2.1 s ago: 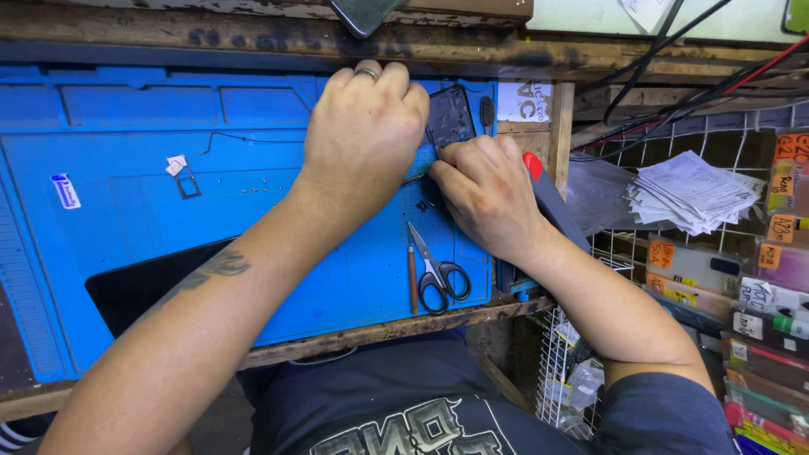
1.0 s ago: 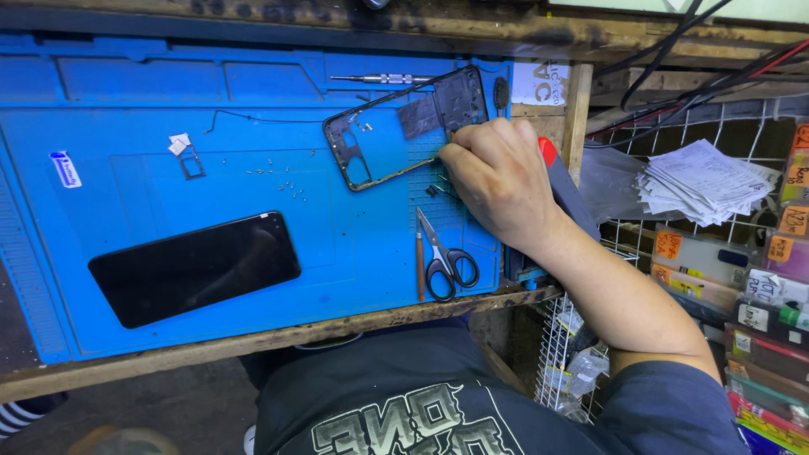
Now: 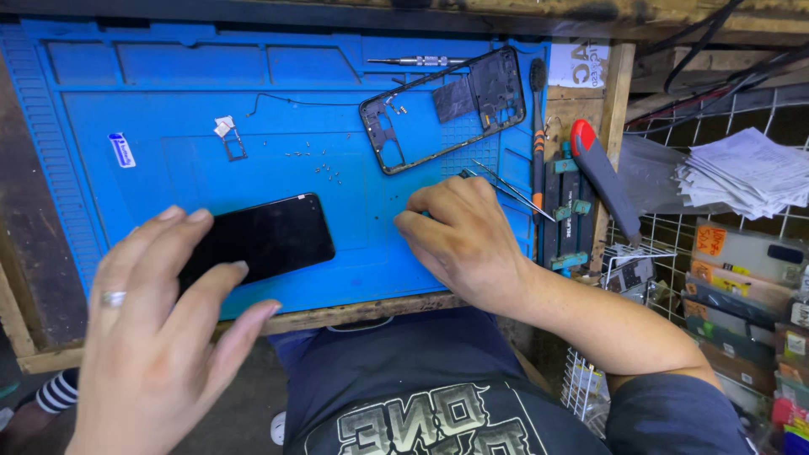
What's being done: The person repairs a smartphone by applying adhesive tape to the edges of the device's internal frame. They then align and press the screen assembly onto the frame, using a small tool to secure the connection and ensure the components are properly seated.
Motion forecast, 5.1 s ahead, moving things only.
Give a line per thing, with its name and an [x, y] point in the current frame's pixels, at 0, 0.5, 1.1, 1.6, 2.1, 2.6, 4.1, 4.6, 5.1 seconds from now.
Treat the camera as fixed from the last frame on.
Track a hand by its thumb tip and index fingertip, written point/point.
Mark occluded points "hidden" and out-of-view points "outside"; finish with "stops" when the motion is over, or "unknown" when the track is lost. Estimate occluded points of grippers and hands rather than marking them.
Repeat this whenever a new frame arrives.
black smartphone with exposed battery: [247, 244] [258, 246] [334, 250] [356, 247] [355, 241] [354, 240] hidden [355, 240] [352, 241]
left hand: [267, 313]/[231, 269] [257, 292]/[234, 241] [351, 277]/[311, 197] [386, 272]/[343, 196] [394, 267]/[338, 196] [398, 262]/[338, 197] unknown
right hand: [412, 238]/[404, 226] [386, 228]/[383, 220] [383, 254]/[383, 257] [389, 253]/[385, 251] [393, 247]/[392, 245] [392, 242]/[395, 241] [388, 238]/[386, 239] [389, 235]/[388, 233] [391, 237]/[392, 233]

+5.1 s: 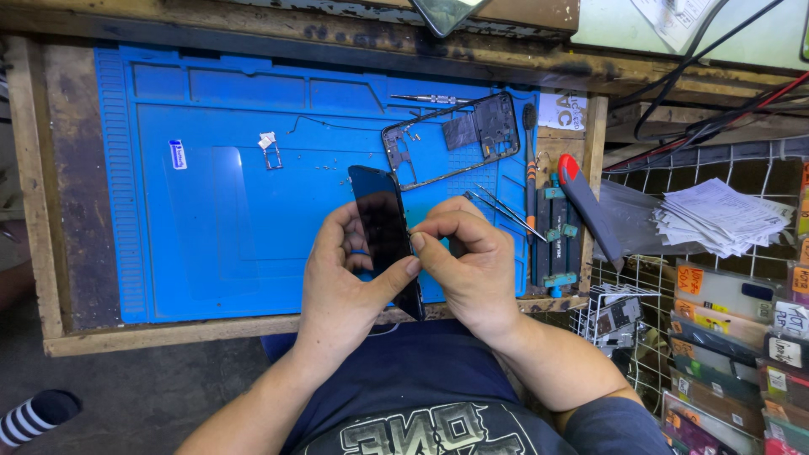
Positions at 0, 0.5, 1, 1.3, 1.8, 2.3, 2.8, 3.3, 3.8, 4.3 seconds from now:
right hand: [417, 239]/[419, 235] [415, 246]/[409, 236] [412, 247]/[412, 239] [414, 251]/[406, 239] [421, 256]/[408, 237] [413, 247]/[410, 240] [418, 242]/[419, 243] stops

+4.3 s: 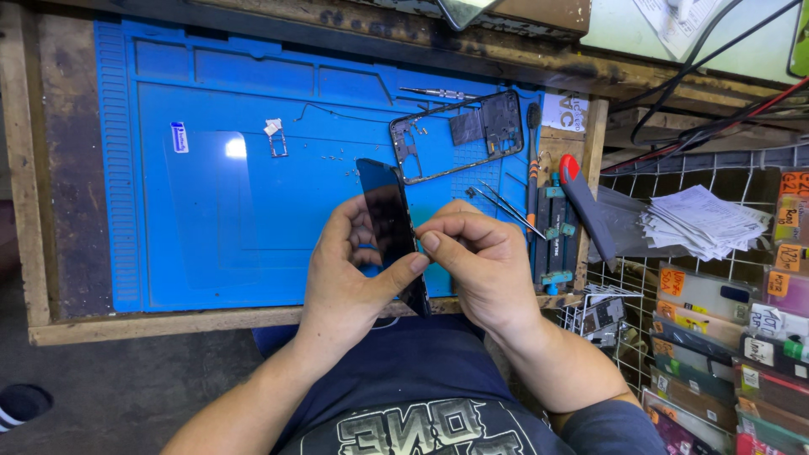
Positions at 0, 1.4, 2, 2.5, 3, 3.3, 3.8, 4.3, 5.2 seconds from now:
black smartphone with exposed battery: [393, 233] [305, 237] [333, 247] [368, 273] [344, 270] [330, 256] [312, 242] [310, 242] [305, 240]
left hand: [425, 261]/[383, 200] [297, 261]/[277, 194] [344, 273]/[334, 236] [374, 289]/[377, 276] [344, 293]/[353, 268] [315, 270]/[321, 252] [279, 236]/[280, 207] [285, 273]/[274, 205] [281, 265]/[267, 202]
right hand: [428, 239]/[420, 235] [294, 157]/[284, 127] [416, 248]/[407, 229] [419, 270]/[413, 253] [402, 265]/[396, 249] [377, 255]/[367, 236] [352, 216]/[341, 196] [345, 212]/[338, 190] [343, 207]/[338, 187]

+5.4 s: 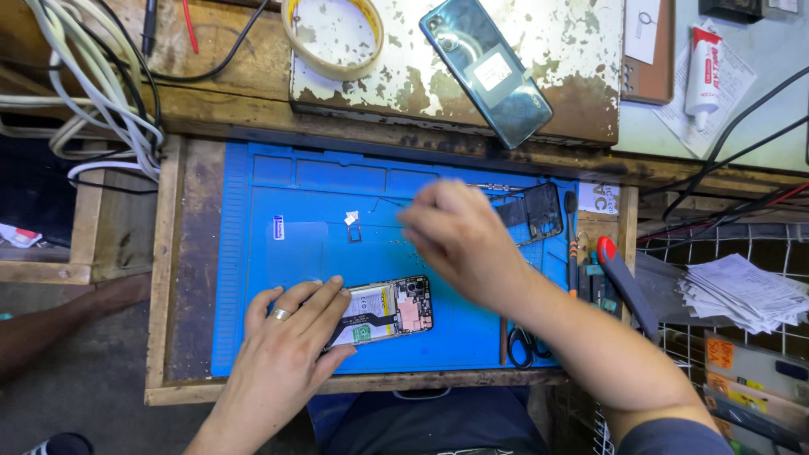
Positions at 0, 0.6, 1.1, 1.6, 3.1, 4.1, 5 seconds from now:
roll of white adhesive tape: [334, 30] [413, 214] [538, 352] [536, 348] [552, 359] [558, 365] [552, 354]
left hand: [351, 351]/[344, 295] [398, 309]/[376, 251] [506, 357]/[509, 332] [525, 372]/[531, 327] [530, 376]/[533, 333] [552, 391]/[549, 364] [563, 396]/[558, 389]
right hand: [410, 238]/[402, 220] [460, 236]/[451, 230] [576, 369]/[549, 357] [566, 364]/[547, 360] [585, 377]/[556, 363] [575, 387]/[561, 374] [579, 392]/[584, 379]

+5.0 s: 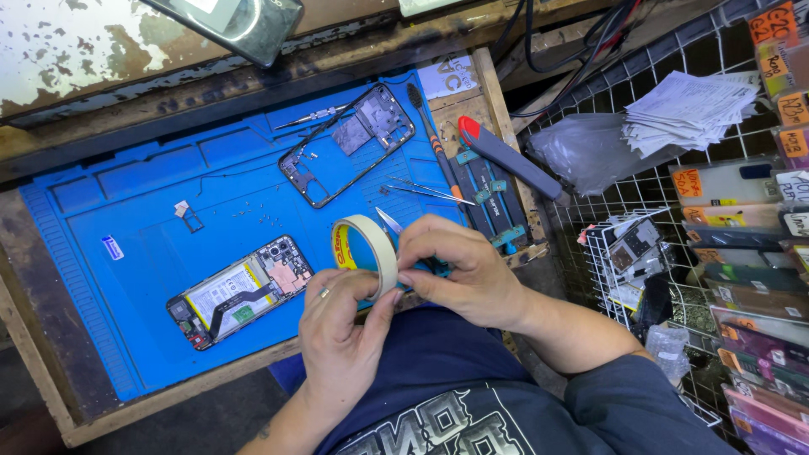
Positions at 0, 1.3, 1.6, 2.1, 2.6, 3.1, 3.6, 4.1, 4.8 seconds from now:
roll of white adhesive tape: [364, 257] [368, 264] [370, 265] [387, 273] [398, 306] [399, 354] [394, 364] [395, 365] [384, 363]
left hand: [396, 292]/[380, 288] [406, 296]/[392, 290] [410, 297]/[396, 289] [415, 299]/[396, 297] [415, 336]/[400, 293] [415, 371]/[395, 333] [393, 355]/[389, 340] [389, 351]/[383, 341] [374, 351]/[365, 351]
right hand: [405, 282]/[404, 268] [411, 283]/[412, 266] [414, 281]/[419, 272] [417, 282]/[426, 271] [418, 312]/[427, 301] [411, 349]/[416, 337] [401, 351]/[409, 335] [400, 351]/[405, 340] [402, 383]/[375, 333]

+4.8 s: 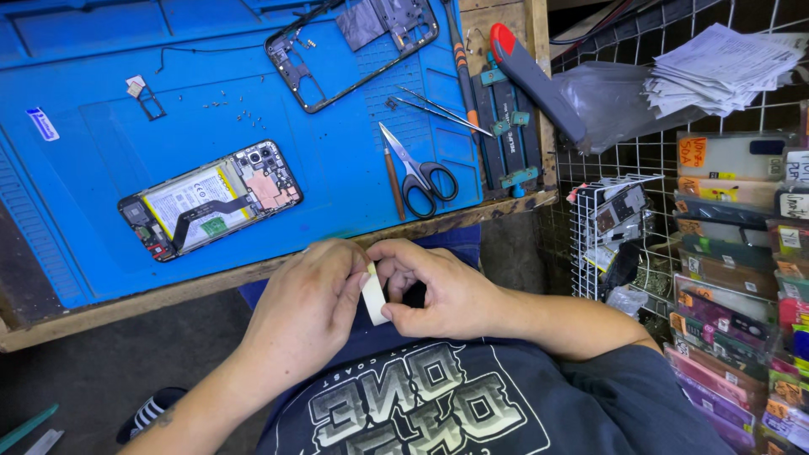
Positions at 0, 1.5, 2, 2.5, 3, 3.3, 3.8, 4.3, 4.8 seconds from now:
roll of white adhesive tape: [373, 293] [375, 292] [378, 290] [376, 296] [378, 297] [381, 292] [380, 289] [376, 285] [253, 300]
black-handled scissors: [417, 173] [443, 280] [431, 274] [428, 277] [438, 270] [467, 195] [450, 169] stops
small cut strip of tape: hidden hidden hidden hidden hidden [387, 260] [389, 261] [384, 255] [385, 234]
left hand: [364, 279]/[354, 278] [368, 271]/[360, 272] [370, 272]/[362, 272] [369, 275]/[362, 276] [375, 267]/[365, 268] [371, 265]/[370, 265] [385, 306]/[372, 267] [391, 317]/[368, 246] [309, 335]/[218, 270]
right hand: [390, 316]/[365, 260] [466, 296]/[431, 257] [453, 293]/[416, 260] [447, 293]/[411, 267] [463, 286]/[430, 256] [477, 223]/[468, 181] [419, 258]/[409, 238] [400, 263]/[398, 265] [409, 247]/[398, 239]

